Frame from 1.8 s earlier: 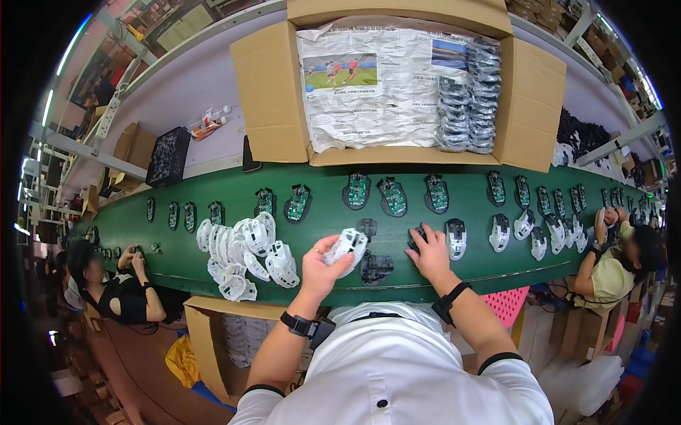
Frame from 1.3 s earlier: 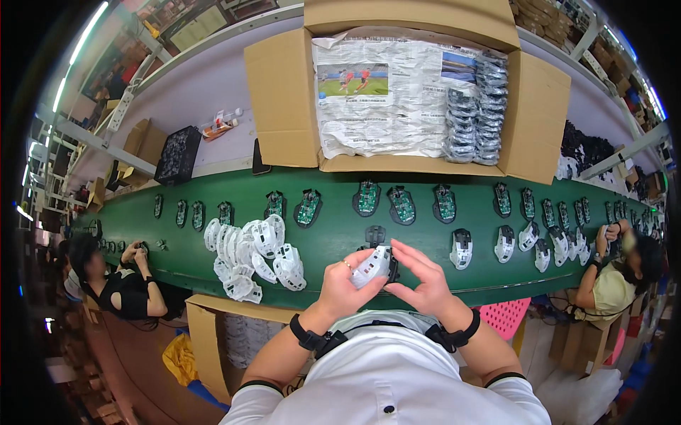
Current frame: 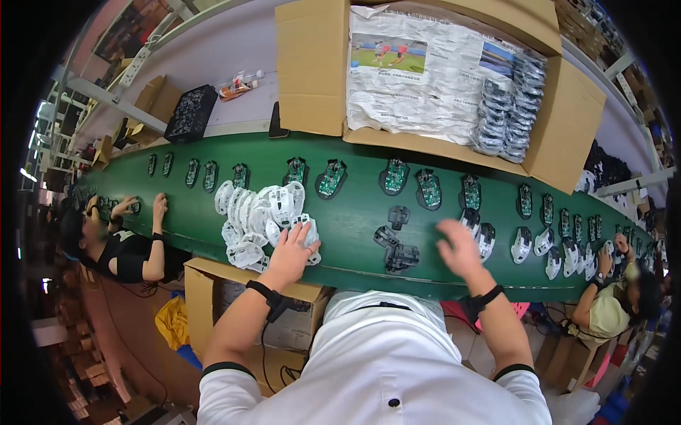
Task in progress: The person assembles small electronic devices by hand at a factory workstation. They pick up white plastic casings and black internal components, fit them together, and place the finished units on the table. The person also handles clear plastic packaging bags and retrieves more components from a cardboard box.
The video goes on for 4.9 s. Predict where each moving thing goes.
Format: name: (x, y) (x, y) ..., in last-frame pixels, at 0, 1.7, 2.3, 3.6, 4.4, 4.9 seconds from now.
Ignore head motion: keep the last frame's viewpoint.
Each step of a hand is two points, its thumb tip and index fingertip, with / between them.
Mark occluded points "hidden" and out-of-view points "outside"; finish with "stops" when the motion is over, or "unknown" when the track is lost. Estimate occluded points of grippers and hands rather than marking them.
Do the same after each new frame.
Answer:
white mouse casing: (308, 237) (385, 257) (392, 260) (381, 261) (465, 228) (465, 228)
black mouse button piece: (401, 258) (402, 251) (405, 252) (400, 266) (467, 215) (467, 215)
black mouse button piece: (398, 218) (398, 218) (398, 218) (398, 218) (398, 218) (370, 209)
black mouse button piece: (385, 237) (385, 237) (385, 237) (385, 237) (385, 237) (351, 220)
left hand: (306, 261)/(319, 239) (402, 268)/(395, 239) (390, 242)/(394, 242) (388, 258)/(391, 248) (335, 246)/(325, 219) (331, 249)/(318, 224)
right hand: (441, 245)/(441, 226) (395, 271)/(394, 244) (388, 271)/(394, 252) (405, 273)/(404, 258) (412, 274)/(419, 236) (365, 239)/(375, 211)

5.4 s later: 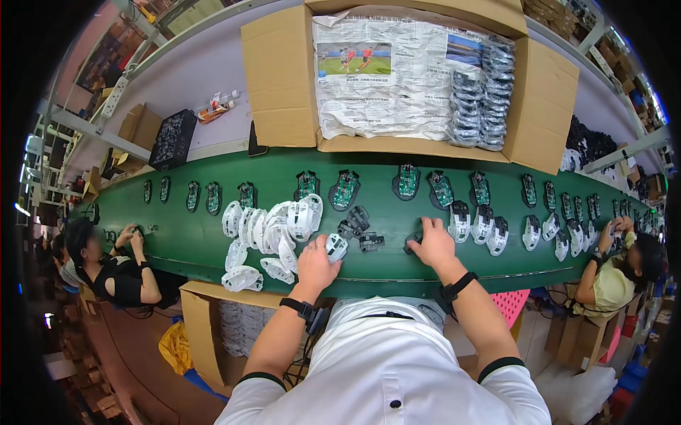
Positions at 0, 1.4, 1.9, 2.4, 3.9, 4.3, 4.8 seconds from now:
white mouse casing: (335, 248) (347, 270) (407, 244) (390, 232) (452, 226) stops
white mouse casing: hidden hidden hidden hidden (320, 248) (339, 229) (371, 249)
pile of white mouse casings: (268, 234) (268, 234) (258, 235) (224, 232) (222, 249) stops
black mouse button piece: (415, 240) (374, 261) (416, 230) (410, 231) (454, 212) stops
black mouse button piece: (371, 242) (371, 242) (371, 242) (371, 242) hidden (409, 249) (392, 245)
left hand: (340, 262)/(325, 239) (393, 253)/(379, 252) (333, 230)/(332, 201) (262, 236)/(255, 206) (326, 249)/(316, 231) (348, 229)/(339, 222) (382, 258)/(369, 223)
right hand: (410, 246)/(421, 225) (396, 268)/(394, 249) (430, 222)/(429, 226) (431, 228)/(423, 226) (418, 244)/(415, 228) (416, 262)/(406, 237) (395, 262)/(398, 227)

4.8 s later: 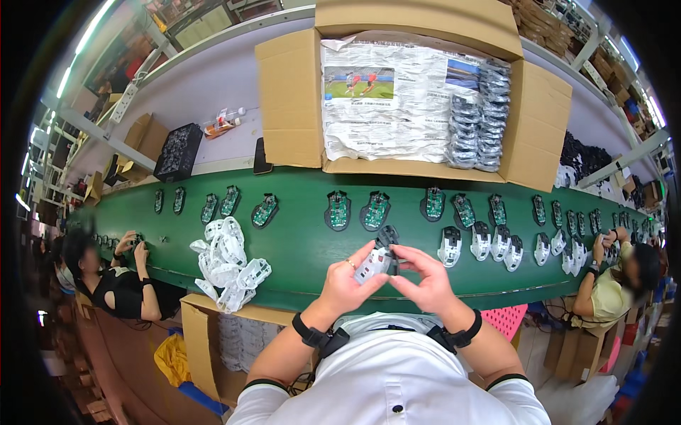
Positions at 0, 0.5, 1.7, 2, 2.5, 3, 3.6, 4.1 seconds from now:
white mouse casing: (371, 266) (384, 283) (439, 264) stops
white mouse casing: (253, 273) (253, 273) (253, 273) (268, 268) (353, 257) (380, 273) (366, 286) (432, 249)
black mouse button piece: (392, 262) (398, 276) hidden hidden (453, 250) stops
black mouse button piece: (388, 235) (388, 235) (388, 235) (398, 237) (380, 261) (394, 268) (378, 276) (437, 238)
left hand: (381, 275)/(370, 241) (402, 293)/(390, 255) (293, 271)/(277, 252) (276, 282)/(267, 262) (368, 272)/(365, 250) (404, 281)/(395, 262) (394, 257)/(391, 265) (260, 251)/(241, 250)
right hand: (394, 278)/(397, 245) (390, 294)/(388, 267) (441, 248)/(438, 230) (406, 255)/(397, 232) (385, 286)/(385, 249) (398, 288)/(393, 266) (401, 275)/(398, 270) (390, 261)/(386, 240)

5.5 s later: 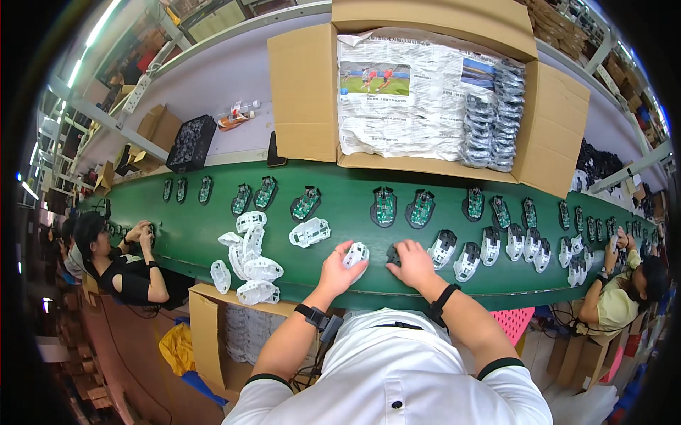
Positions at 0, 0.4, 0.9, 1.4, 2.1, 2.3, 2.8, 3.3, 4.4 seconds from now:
white mouse casing: (355, 255) (381, 261) (383, 264) (384, 269) (408, 263) (419, 254) stops
white mouse casing: (310, 232) (310, 232) (310, 232) (310, 232) (310, 232) (328, 226) (267, 236) (230, 225) (245, 233)
pile of white mouse casings: (248, 260) (248, 260) (248, 260) (248, 260) (248, 260) (248, 260) (235, 248) (213, 244) (220, 246)
black mouse button piece: (394, 255) (396, 254) (398, 257) (402, 265) (413, 249) (434, 250) stops
left hand: (364, 262)/(353, 243) (393, 268)/(381, 248) (397, 273)/(385, 252) (398, 276)/(388, 259) (366, 248)/(351, 227) (335, 250)/(329, 226) (269, 255)/(267, 247) (256, 253)/(244, 238) (271, 265)/(255, 254)
right hand: (390, 266)/(396, 242) (396, 283)/(399, 248) (394, 287)/(400, 251) (389, 287)/(394, 260) (416, 253)/(422, 246) (460, 183)/(462, 160) (487, 150)/(469, 112) (484, 166)/(464, 118) (479, 148)/(480, 141)

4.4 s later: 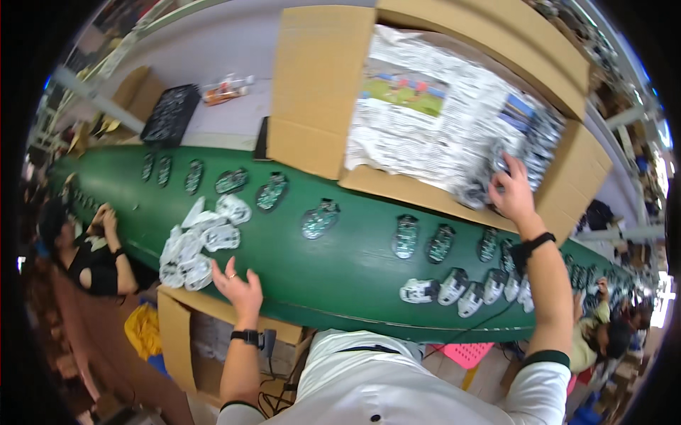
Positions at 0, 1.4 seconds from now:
left hand: (248, 273)/(231, 259) (331, 329)/(327, 315)

